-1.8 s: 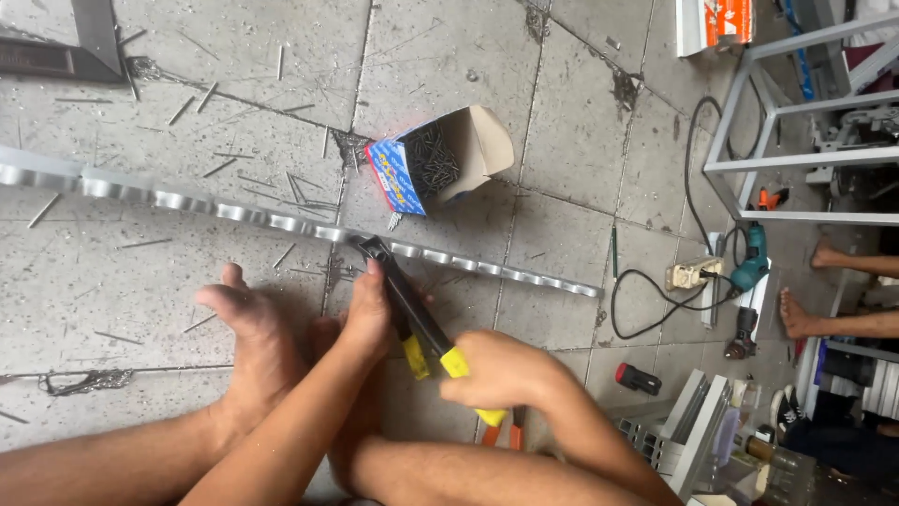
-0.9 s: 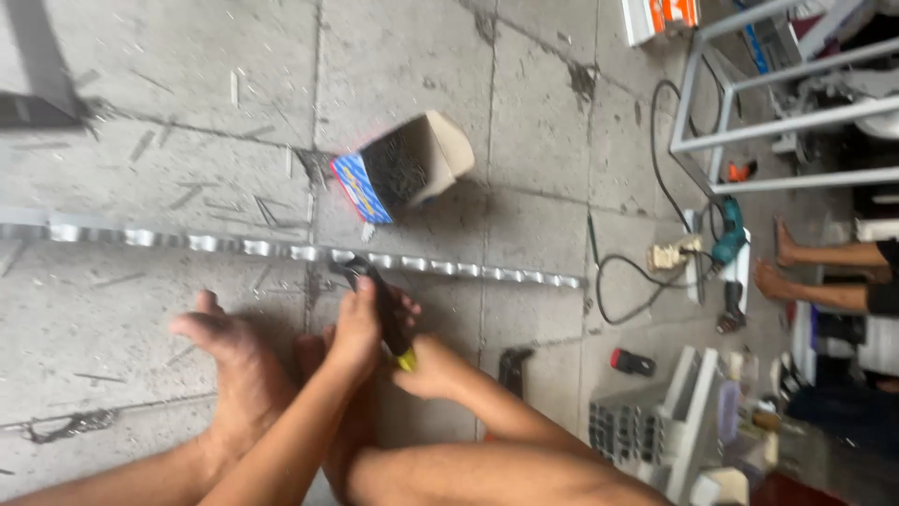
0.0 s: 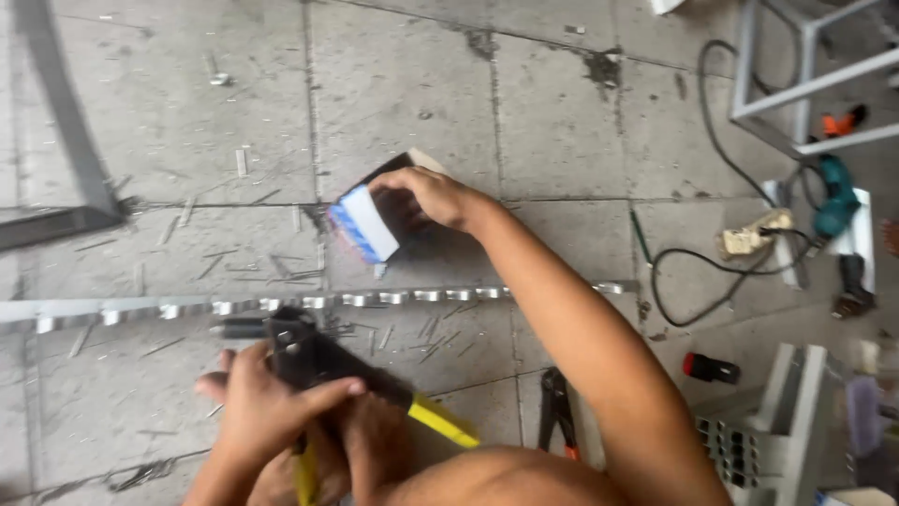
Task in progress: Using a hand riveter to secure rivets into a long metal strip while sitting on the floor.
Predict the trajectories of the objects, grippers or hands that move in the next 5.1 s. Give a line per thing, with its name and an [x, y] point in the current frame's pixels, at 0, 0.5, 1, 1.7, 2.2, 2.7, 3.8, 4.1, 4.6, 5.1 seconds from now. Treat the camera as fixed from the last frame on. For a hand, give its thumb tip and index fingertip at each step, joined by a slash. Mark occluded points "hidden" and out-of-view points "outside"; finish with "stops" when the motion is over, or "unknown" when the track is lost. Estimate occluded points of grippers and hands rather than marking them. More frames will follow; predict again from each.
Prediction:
black hand riveter with yellow grips: [326, 374] [340, 374] [372, 379] [414, 371] [421, 375] [413, 375] [407, 364] [405, 366] [406, 375] [414, 380]
left hand: [354, 389]/[311, 358] [364, 402]/[314, 374] [391, 408]/[357, 391] [425, 391]/[406, 371] [430, 399]/[421, 377] [425, 403]/[417, 380] [416, 393]/[411, 373] [416, 396]/[397, 366] [410, 408]/[406, 382] [417, 411]/[410, 387]
right hand: [392, 180]/[366, 195] [396, 209]/[395, 206] [414, 196]/[404, 199] [358, 293]/[361, 295] [354, 298]/[368, 299] [351, 290]/[340, 277] [343, 297]/[330, 276] [350, 298]/[330, 279] [368, 307]/[349, 297] [381, 312]/[359, 305]

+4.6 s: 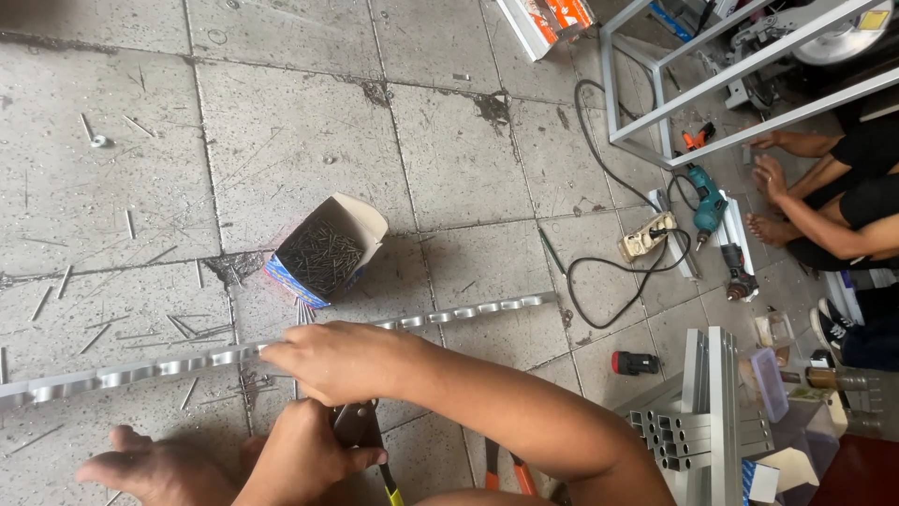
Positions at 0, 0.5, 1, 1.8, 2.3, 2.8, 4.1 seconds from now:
black hand riveter with yellow grips: [360, 430] [368, 434] [288, 396] [321, 392] [330, 390] [371, 374] [364, 377]
left hand: [368, 465]/[361, 438] [376, 467]/[365, 443] [282, 353]/[280, 373] [311, 367]/[314, 370] [317, 369]/[326, 378] [348, 345]/[364, 376] [312, 351]/[362, 357]
right hand: [308, 365]/[285, 359] [323, 368]/[297, 365] [380, 449]/[331, 381] [354, 458]/[356, 454] [367, 453]/[370, 445] [400, 443]/[397, 438] [401, 435]/[422, 437]

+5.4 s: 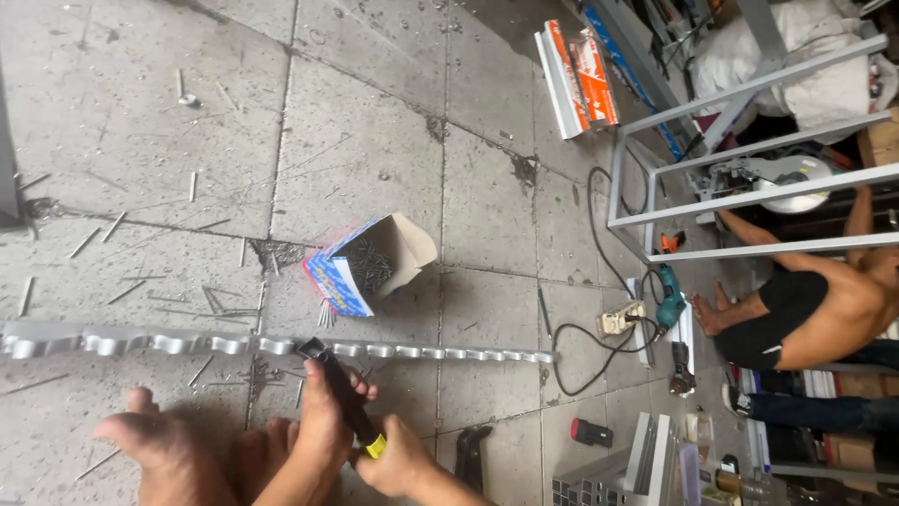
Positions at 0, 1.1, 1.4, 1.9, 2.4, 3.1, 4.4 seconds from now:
black hand riveter with yellow grips: [346, 396] [371, 429] [372, 475] [377, 475] [365, 469] [383, 487] [374, 477]
left hand: [304, 364]/[347, 380] [384, 463]/[371, 430] outside/[365, 491] outside/[365, 475] outside/[347, 470] outside/[346, 486] outside/[350, 486]
right hand: [357, 456]/[365, 450] [405, 299]/[393, 281] [368, 236]/[367, 241] [365, 253]/[364, 256] [380, 272]/[381, 271] [357, 419]/[341, 416] [380, 388]/[360, 397]

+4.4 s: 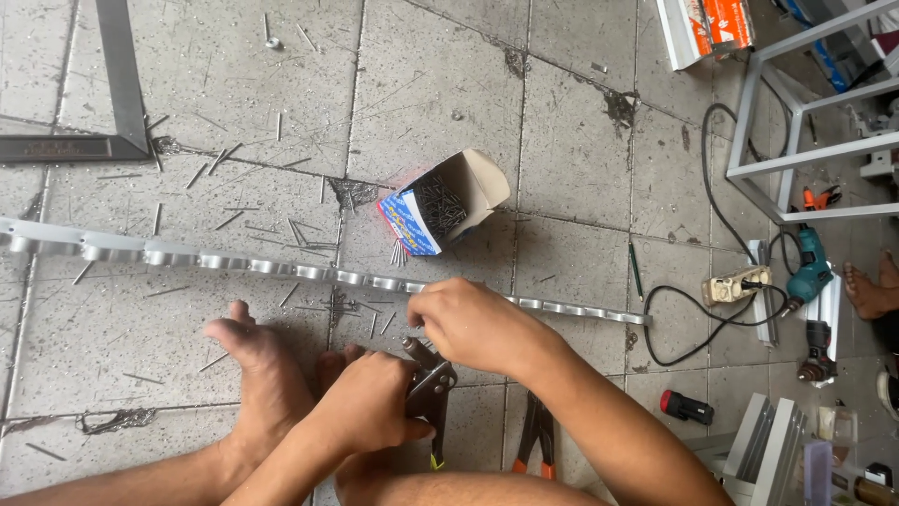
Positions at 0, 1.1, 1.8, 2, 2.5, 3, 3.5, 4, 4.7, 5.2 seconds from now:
black hand riveter with yellow grips: [430, 401] [425, 404] [426, 412] [420, 407] [401, 338] [395, 330] [404, 325] [426, 317] [438, 346] [432, 332]
left hand: [417, 433]/[408, 405] [411, 435]/[401, 399] [409, 441]/[402, 412] [411, 429]/[411, 395] [409, 315]/[402, 325] [389, 308]/[394, 323] [382, 301]/[402, 334] [402, 294]/[423, 330] [403, 292]/[433, 321] [397, 286]/[433, 315]
right hand: [436, 317]/[418, 324] [405, 336]/[371, 311] [422, 345]/[381, 321] [420, 360]/[387, 331] [403, 426]/[388, 395] [401, 396]/[405, 368] [422, 380]/[431, 373] [442, 366]/[479, 335] [456, 395]/[460, 390] [443, 400]/[457, 376]

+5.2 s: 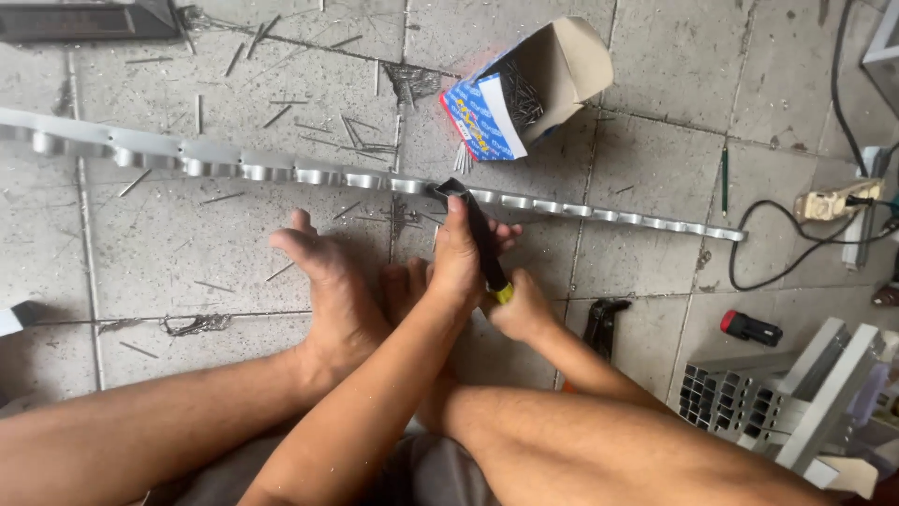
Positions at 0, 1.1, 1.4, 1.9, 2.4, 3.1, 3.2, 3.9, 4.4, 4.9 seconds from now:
black hand riveter with yellow grips: [482, 246] [490, 247] [481, 243] [482, 245] [554, 212] [500, 281] [491, 278] [514, 305] [523, 320] [518, 316]
small silver rivet: hidden hidden hidden hidden hidden hidden hidden [511, 142] [482, 261] [472, 251]
left hand: [448, 195]/[487, 229] [442, 193]/[477, 223] [435, 190]/[483, 218] [453, 195]/[492, 228] [575, 259]/[560, 199] [533, 326]/[500, 264] [525, 324]/[488, 263] [537, 342]/[492, 307] [531, 353]/[488, 322] [533, 347]/[491, 303]
right hand: [490, 315]/[504, 291] [538, 328]/[558, 323] [489, 316]/[501, 302] [477, 308]/[493, 299] [640, 341]/[590, 302] [504, 101]/[499, 99] [501, 106]/[500, 99] [527, 134]/[509, 131] [485, 237]/[472, 260] [487, 248]/[470, 256]

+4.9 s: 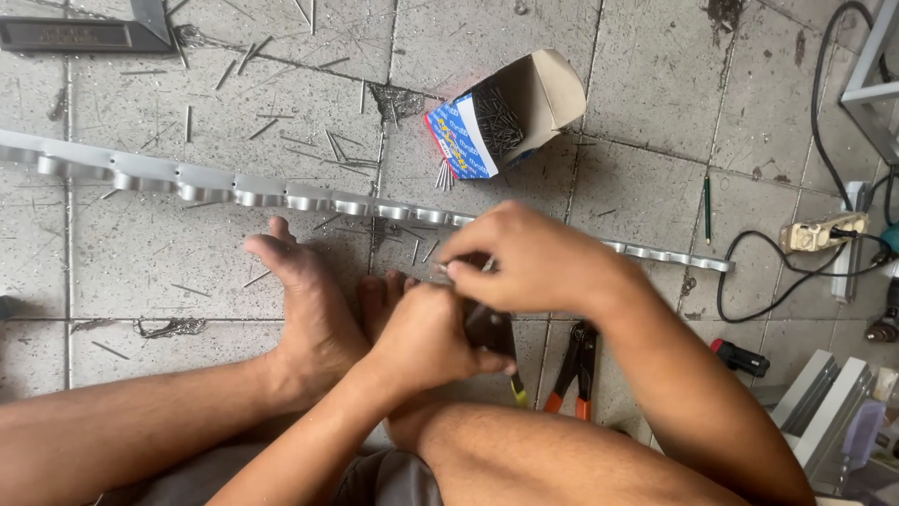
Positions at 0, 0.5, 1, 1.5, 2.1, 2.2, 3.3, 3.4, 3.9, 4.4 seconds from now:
black hand riveter with yellow grips: [492, 335] [441, 268] [457, 271] [435, 268] [479, 272] [471, 273] [471, 270] [479, 269] [469, 263] [477, 267]
left hand: [505, 366]/[467, 322] [432, 232]/[436, 243] [450, 282]/[443, 239] [422, 271]/[422, 253] [448, 215]/[482, 240] [436, 219]/[475, 246] [430, 221]/[472, 252] [435, 225]/[480, 256] [430, 220]/[473, 251] [435, 219]/[479, 247]
right hand: [456, 266]/[442, 273] [476, 313]/[435, 313] [494, 307]/[468, 299] [472, 296]/[477, 309] [496, 289]/[488, 301] [485, 333]/[477, 324] [496, 346]/[504, 324] [517, 350]/[522, 314] [459, 328]/[484, 317] [472, 330]/[492, 319]

